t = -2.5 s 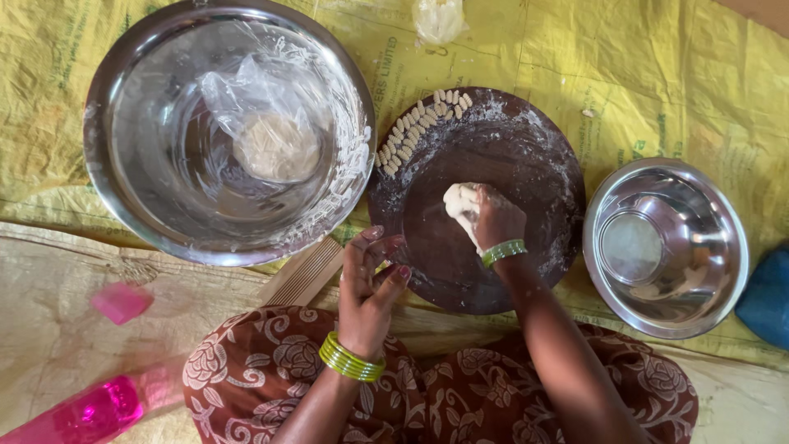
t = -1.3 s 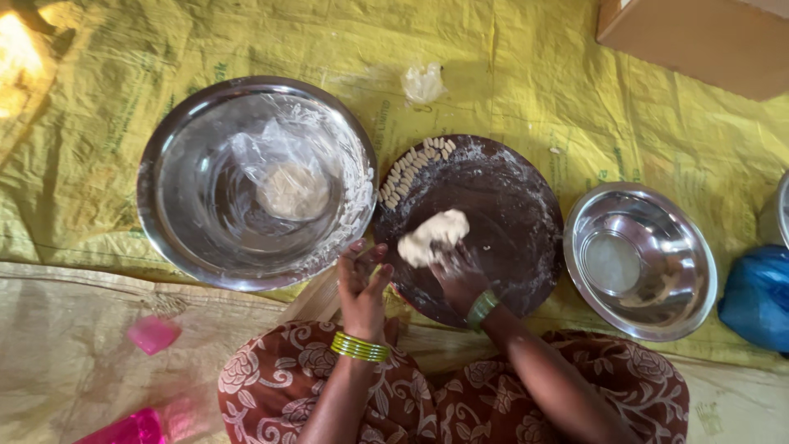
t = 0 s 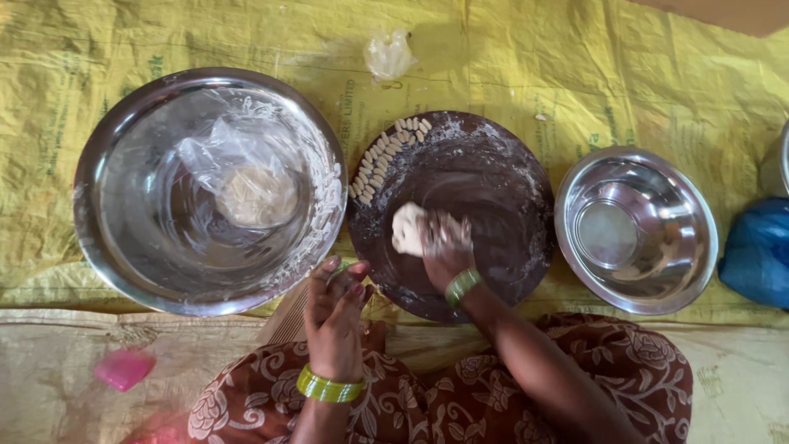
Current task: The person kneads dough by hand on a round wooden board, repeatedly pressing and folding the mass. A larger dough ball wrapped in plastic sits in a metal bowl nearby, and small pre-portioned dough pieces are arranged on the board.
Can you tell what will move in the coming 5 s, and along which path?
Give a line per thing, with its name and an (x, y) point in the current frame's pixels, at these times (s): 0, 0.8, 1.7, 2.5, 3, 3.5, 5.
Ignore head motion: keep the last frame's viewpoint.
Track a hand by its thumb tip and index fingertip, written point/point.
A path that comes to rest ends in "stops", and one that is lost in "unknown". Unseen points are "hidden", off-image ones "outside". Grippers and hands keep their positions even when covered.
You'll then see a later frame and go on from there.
lump of bare white dough: (414, 229) (411, 241) (511, 261) (505, 254) (490, 249) (528, 245) (473, 248)
left hand: (354, 289)/(337, 260) (348, 287)/(332, 263) (389, 282)/(372, 261) (258, 205)/(199, 212) (288, 201)/(242, 217) (286, 207)/(255, 212) (465, 328)/(452, 313)
right hand: (431, 243)/(424, 218) (434, 254)/(427, 233) (538, 261)/(509, 257) (507, 263)/(515, 250) (495, 263)/(499, 244) (539, 246)/(534, 232) (478, 242)/(489, 218)

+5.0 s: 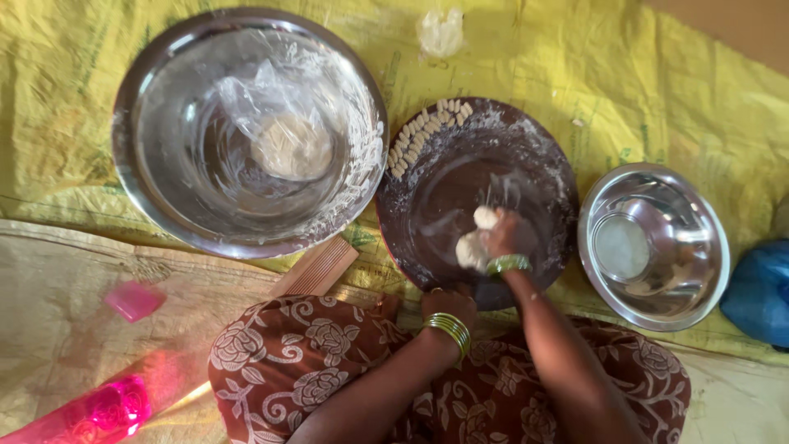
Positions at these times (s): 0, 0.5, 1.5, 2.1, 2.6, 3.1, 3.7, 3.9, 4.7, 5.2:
lump of bare white dough: (478, 239) (509, 208) (463, 207) (496, 223) (485, 221) (474, 211) (511, 190) (490, 243) (471, 227) (532, 223)
left hand: (465, 310)/(454, 294) (458, 311)/(448, 291) (465, 320)/(456, 292) (464, 318)/(452, 291) (468, 326)/(461, 290) (468, 327)/(465, 287) (458, 321)/(448, 294) (459, 315)/(449, 294) (460, 327)/(453, 301) (454, 327)/(447, 298)
right hand: (484, 233)/(499, 212) (508, 247)/(504, 234) (463, 210)/(468, 186) (499, 266)/(501, 260) (500, 238)/(464, 205) (480, 207)/(476, 195) (506, 248)/(512, 220) (524, 254)/(522, 250) (468, 222)/(476, 191) (534, 202)/(542, 199)

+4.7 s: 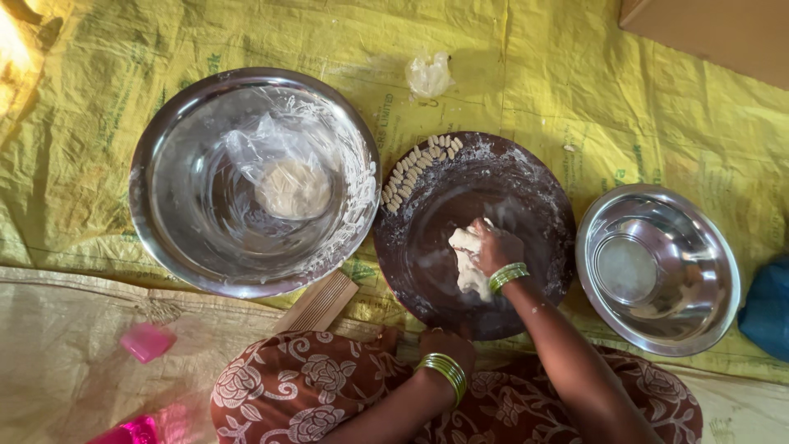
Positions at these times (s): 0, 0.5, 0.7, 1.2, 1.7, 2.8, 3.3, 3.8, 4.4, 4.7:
lump of bare white dough: (471, 258) (529, 253) (530, 227) (465, 270) (465, 250) (479, 266) (464, 238) (495, 256) (492, 208) (446, 204)
left hand: (463, 362)/(455, 335) (457, 362)/(449, 332) (455, 374)/(449, 334) (458, 359)/(449, 332) (456, 358)/(450, 332) (456, 355)/(447, 321) (459, 351)/(453, 313) (452, 349)/(441, 314) (444, 349)/(433, 330) (447, 357)/(443, 331)
right hand: (468, 253)/(474, 223) (528, 233)/(537, 229) (505, 271)/(521, 254) (459, 278)/(440, 262) (468, 254)/(470, 225) (501, 278)/(456, 244) (459, 230)/(473, 207) (490, 251)/(500, 238) (499, 223)/(499, 190) (455, 223)/(439, 205)

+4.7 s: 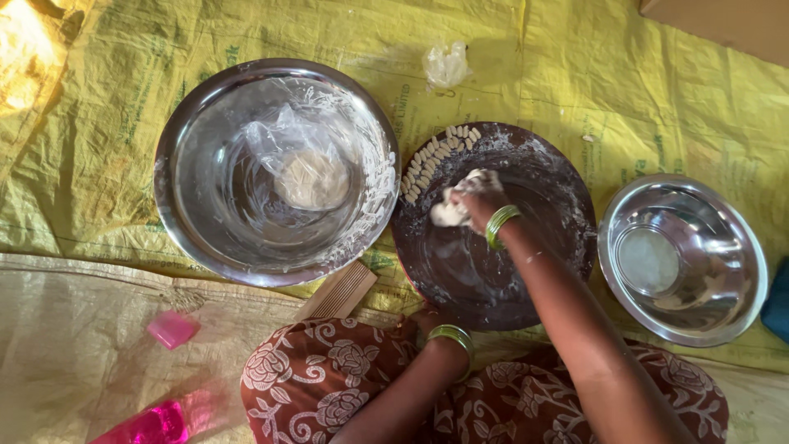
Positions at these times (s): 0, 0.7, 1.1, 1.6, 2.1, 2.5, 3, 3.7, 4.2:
lump of bare white dough: (462, 201) (491, 275) (508, 247) (498, 251) (478, 241) (481, 275) (515, 269) (471, 251) (484, 263)
left hand: (465, 351)/(460, 326) (447, 348)/(437, 328) (455, 342)/(448, 320) (445, 315)/(434, 279) (447, 318)/(437, 280) (448, 326)/(434, 290) (443, 327)/(428, 288) (446, 321)/(436, 277) (446, 328)/(437, 305)
right hand: (471, 220)/(455, 202) (481, 292)/(483, 292) (514, 285)/(504, 270) (489, 275)/(508, 216) (472, 237)/(482, 214) (486, 269)/(491, 257) (510, 297)/(511, 278) (475, 250)/(471, 225) (478, 263)/(470, 257)

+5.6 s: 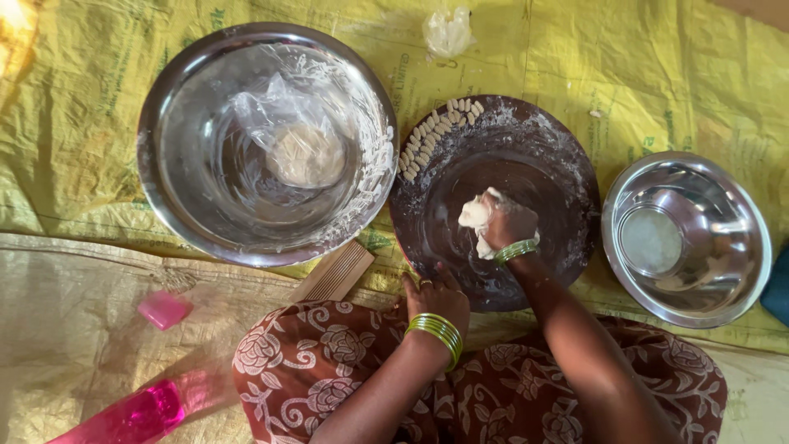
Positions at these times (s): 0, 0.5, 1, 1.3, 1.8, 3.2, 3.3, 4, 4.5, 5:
lump of bare white dough: (482, 220) (507, 231) (514, 240) (490, 216) (484, 223) (486, 212) (481, 214) (506, 236) (499, 204) (496, 184)
right hand: (482, 219)/(481, 202) (511, 246)/(506, 221) (516, 269)/(522, 217) (491, 240)/(481, 193) (494, 220)/(488, 214) (488, 212)/(470, 197) (480, 202)/(470, 191) (502, 221)/(517, 200) (515, 226)/(500, 218) (495, 187)/(503, 179)

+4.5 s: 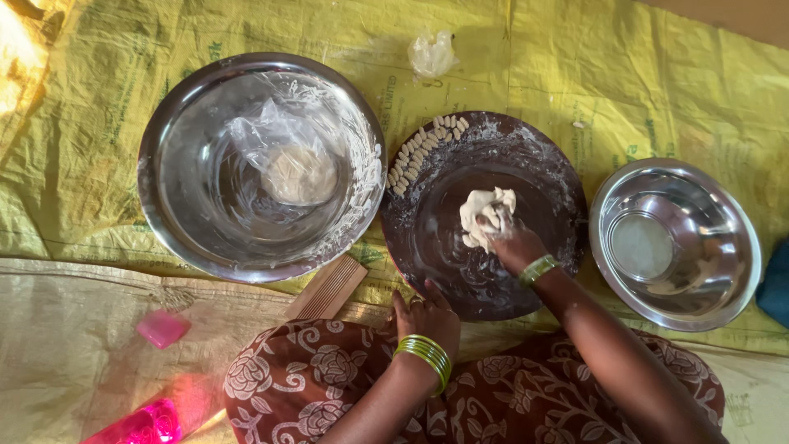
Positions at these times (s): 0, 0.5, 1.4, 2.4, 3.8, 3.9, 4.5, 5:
lump of bare white dough: (486, 217) (481, 198) (482, 248) (460, 222) (497, 244) (494, 246) (479, 246) (477, 241)
left hand: (439, 333)/(424, 281) (438, 329)/(424, 280) (437, 331)/(422, 287) (436, 334)/(421, 282) (438, 332)/(428, 308) (438, 334)/(427, 307) (436, 339)/(423, 286) (436, 335)/(424, 285)
right hand: (503, 239)/(487, 231) (480, 201)/(488, 193) (489, 271)/(488, 249) (463, 214)/(461, 197) (488, 271)/(501, 263) (495, 267)/(507, 268) (472, 273)/(492, 220) (486, 251)/(496, 215)

